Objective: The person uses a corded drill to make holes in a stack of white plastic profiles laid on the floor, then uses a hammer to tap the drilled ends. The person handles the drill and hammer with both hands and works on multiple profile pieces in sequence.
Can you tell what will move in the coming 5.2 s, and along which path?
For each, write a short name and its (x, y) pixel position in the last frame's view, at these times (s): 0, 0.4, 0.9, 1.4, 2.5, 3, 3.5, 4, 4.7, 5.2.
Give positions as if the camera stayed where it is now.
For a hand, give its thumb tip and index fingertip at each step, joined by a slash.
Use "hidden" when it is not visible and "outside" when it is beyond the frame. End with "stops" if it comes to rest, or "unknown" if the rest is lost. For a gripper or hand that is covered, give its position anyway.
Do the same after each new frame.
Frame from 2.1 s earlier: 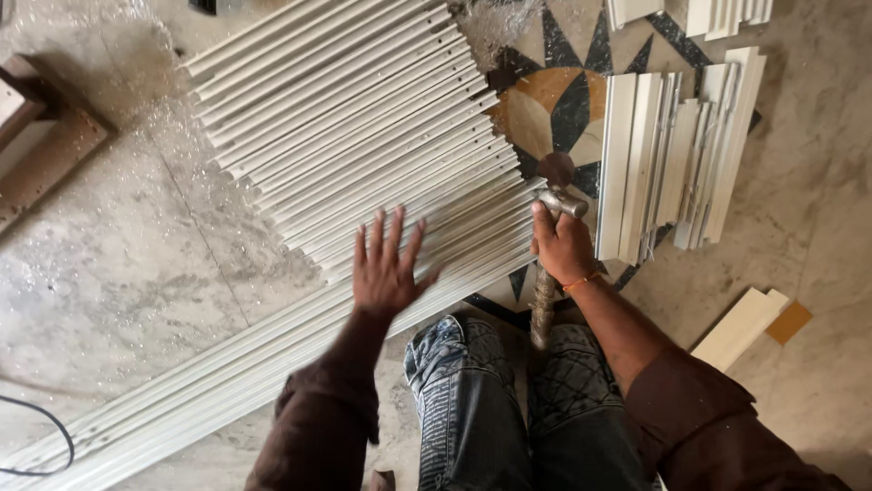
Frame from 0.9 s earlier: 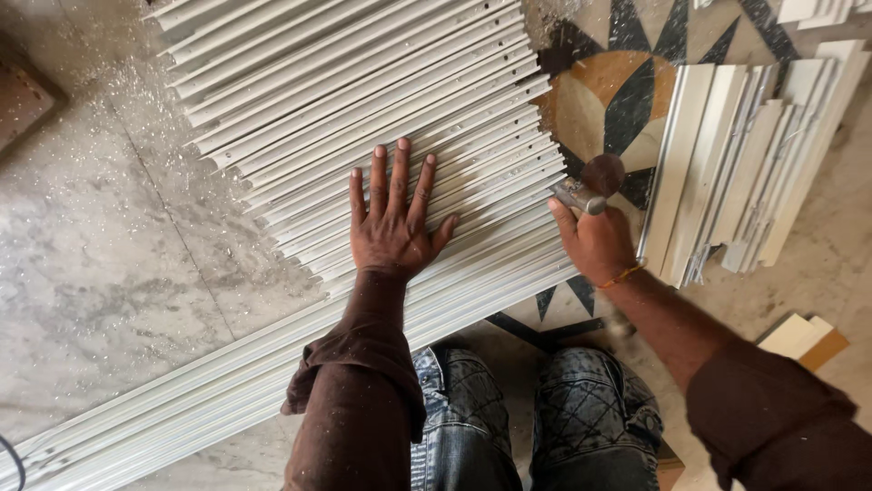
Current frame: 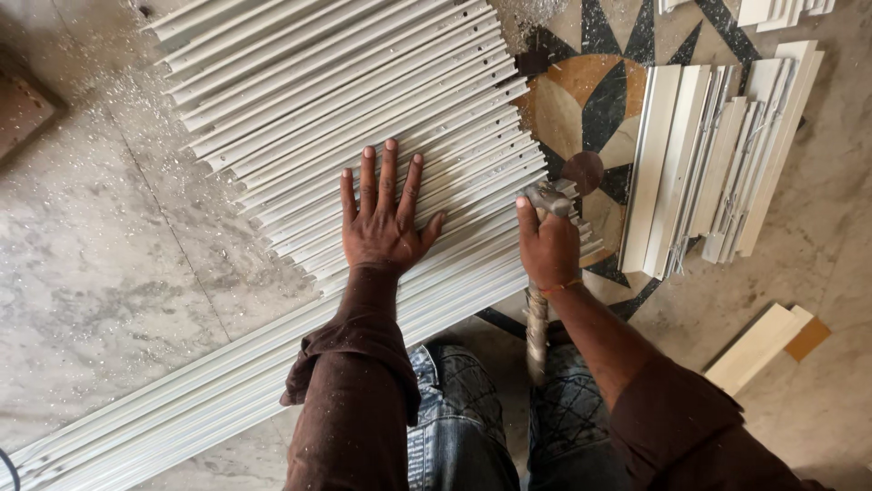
wooden-handled metal hammer: (548, 200) (561, 180) (560, 177) (560, 172) (582, 166) (550, 158) (551, 156) (548, 157) (529, 159) (593, 137)
right hand: (518, 201)/(526, 213) (532, 184)/(548, 177) (535, 186)/(554, 173) (529, 177)/(542, 172) (555, 170)/(550, 178) (524, 166)/(542, 157) (526, 168)/(538, 155) (517, 160)/(531, 157) (502, 157)/(515, 181) (569, 147)/(564, 159)

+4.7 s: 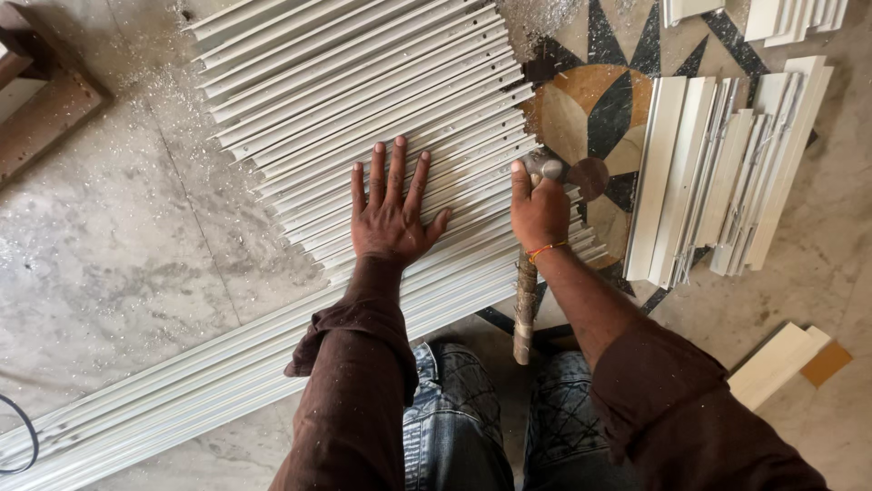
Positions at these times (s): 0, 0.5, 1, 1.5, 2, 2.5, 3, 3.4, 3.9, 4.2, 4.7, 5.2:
wooden-handled metal hammer: (541, 166) (604, 145) (545, 151) (546, 148) (544, 155) (527, 162) (584, 142) (533, 143) (533, 142) (531, 144) (519, 149) (556, 125)
right hand: (515, 163)/(527, 189) (581, 153)/(575, 167) (522, 160)/(534, 164) (522, 161)/(537, 159) (517, 156)/(530, 162) (501, 161)/(516, 168) (562, 146)/(560, 171) (511, 150)/(525, 149) (512, 152)/(531, 149) (504, 145)/(516, 146) (492, 150)/(512, 159) (531, 133)/(547, 127)

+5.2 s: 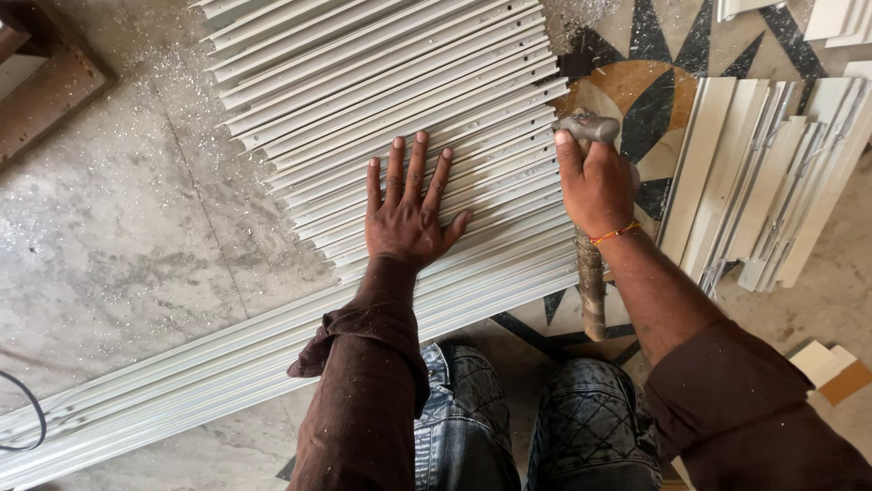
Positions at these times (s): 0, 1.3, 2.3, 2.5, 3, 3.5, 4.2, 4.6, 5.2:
wooden-handled metal hammer: (587, 128) (537, 134) (534, 134) (560, 127) (575, 98) (576, 97) (568, 103) (549, 114) (593, 95)
right hand: (560, 136)/(577, 129) (515, 142)/(537, 144) (508, 134)/(528, 134) (535, 134)/(549, 147) (547, 107)/(567, 103) (548, 108)/(568, 101) (542, 103)/(559, 110) (521, 111)/(536, 124) (560, 111)/(572, 104)

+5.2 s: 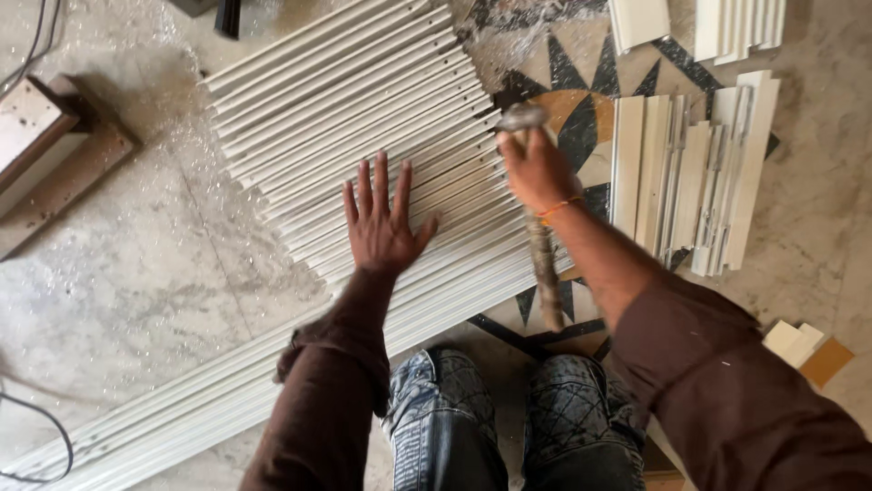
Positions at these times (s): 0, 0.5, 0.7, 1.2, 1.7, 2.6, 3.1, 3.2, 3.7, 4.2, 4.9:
wooden-handled metal hammer: (520, 120) (522, 129) (511, 118) (511, 119) (499, 126) (504, 114) (506, 113) (503, 116) (492, 120) (487, 128) (495, 106)
left hand: (437, 212)/(403, 161) (393, 134)/(341, 86) (395, 130)/(344, 81) (393, 130)/(343, 80) (395, 129)/(345, 79) (393, 136)/(344, 86) stops
right hand: (495, 135)/(507, 129) (498, 138)/(511, 140) (493, 130)/(507, 122) (494, 127)/(505, 120) (481, 132)/(493, 140) (481, 122)/(498, 114) (482, 120)/(498, 117) (479, 120)/(495, 123) (465, 119)/(482, 122) (462, 128)/(477, 142) (476, 114)/(491, 107)

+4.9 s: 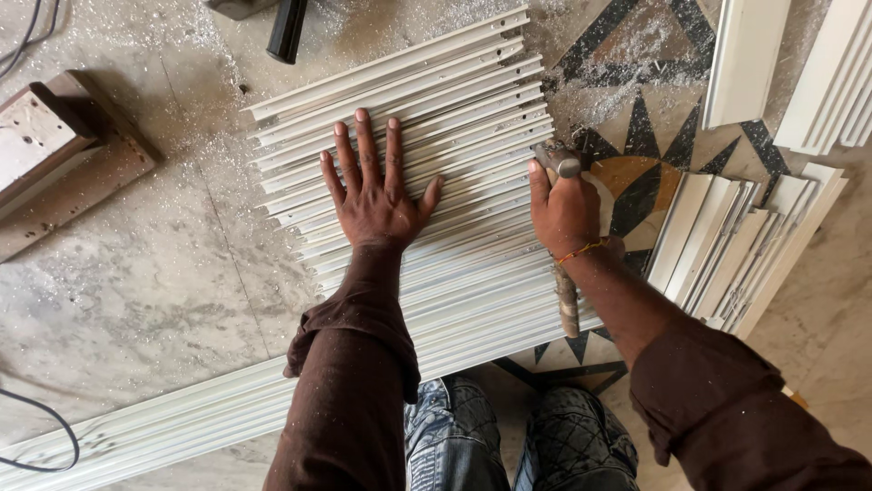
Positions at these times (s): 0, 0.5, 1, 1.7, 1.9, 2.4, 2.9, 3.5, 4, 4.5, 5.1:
wooden-handled metal hammer: (556, 158) (555, 156) (556, 151) (531, 157) (506, 174) (556, 230) (584, 130) (561, 126) (563, 123) (547, 129) (572, 131)
right hand: (533, 165)/(550, 156) (535, 164)/(552, 156) (527, 153)/(545, 149) (505, 159)/(520, 164) (489, 177)/(504, 175) (534, 236)/(544, 246) (566, 143)/(577, 131) (538, 141)/(554, 126) (542, 139)/(556, 132) (520, 140)/(538, 135) (544, 129)/(559, 130)

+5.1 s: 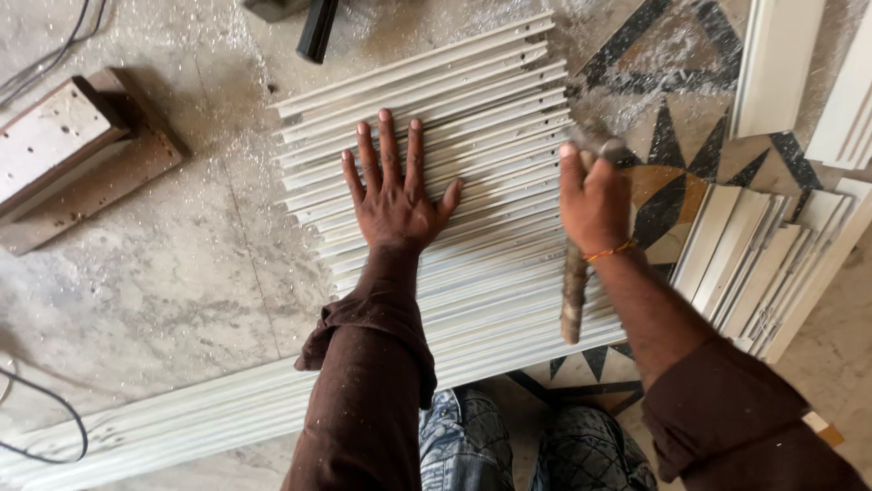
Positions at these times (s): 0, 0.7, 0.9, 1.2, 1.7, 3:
wooden-handled metal hammer: (594, 146) (577, 127) (576, 124) (563, 128) (553, 129) (571, 101)
right hand: (567, 143)/(580, 145) (554, 141)/(569, 135) (546, 131)/(560, 132) (537, 139)/(555, 138) (527, 139)/(542, 136) (543, 113)/(560, 108)

